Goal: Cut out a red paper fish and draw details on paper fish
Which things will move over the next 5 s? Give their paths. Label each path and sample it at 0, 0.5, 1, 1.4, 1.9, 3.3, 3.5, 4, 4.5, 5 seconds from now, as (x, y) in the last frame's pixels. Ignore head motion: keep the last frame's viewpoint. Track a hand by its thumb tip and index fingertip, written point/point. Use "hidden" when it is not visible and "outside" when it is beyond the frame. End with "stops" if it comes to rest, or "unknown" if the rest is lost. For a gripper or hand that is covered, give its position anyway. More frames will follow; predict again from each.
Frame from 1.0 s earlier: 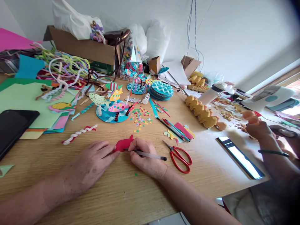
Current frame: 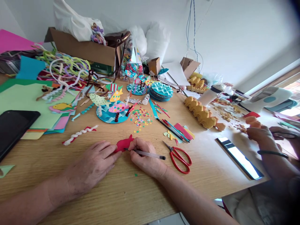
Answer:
gray pen with black ends: (148, 154) (148, 154) (150, 152) (148, 152) (148, 153) (148, 152) (148, 149) (144, 152) (141, 153) (141, 153)
right hand: (133, 153)/(131, 152) (132, 152)/(131, 152) (134, 150)/(133, 150) (134, 151)/(131, 151) (133, 152)/(131, 151) (132, 151)/(131, 149) (132, 148)/(131, 147) (129, 148)/(127, 147) (127, 149)/(124, 148) (127, 150)/(124, 148)

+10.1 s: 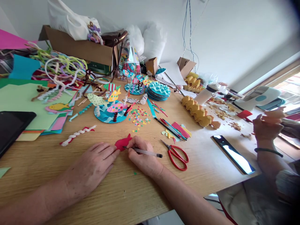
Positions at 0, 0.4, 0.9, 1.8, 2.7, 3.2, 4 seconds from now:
left hand: (110, 158)/(120, 153) (111, 158)/(120, 153) (111, 159)/(120, 153) (112, 158)/(121, 153) (114, 159)/(124, 152) stops

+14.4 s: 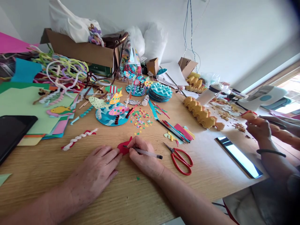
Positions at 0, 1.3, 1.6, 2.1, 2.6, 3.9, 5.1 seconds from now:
gray pen with black ends: (145, 153) (146, 152) (145, 152) (146, 153) (147, 152) (149, 144) (149, 151)
right hand: (130, 150)/(128, 149) (132, 151)/(130, 150) (131, 151)/(129, 150) (133, 152)/(131, 151) (134, 151)/(131, 150) (135, 148)/(135, 146) (135, 151)/(134, 151)

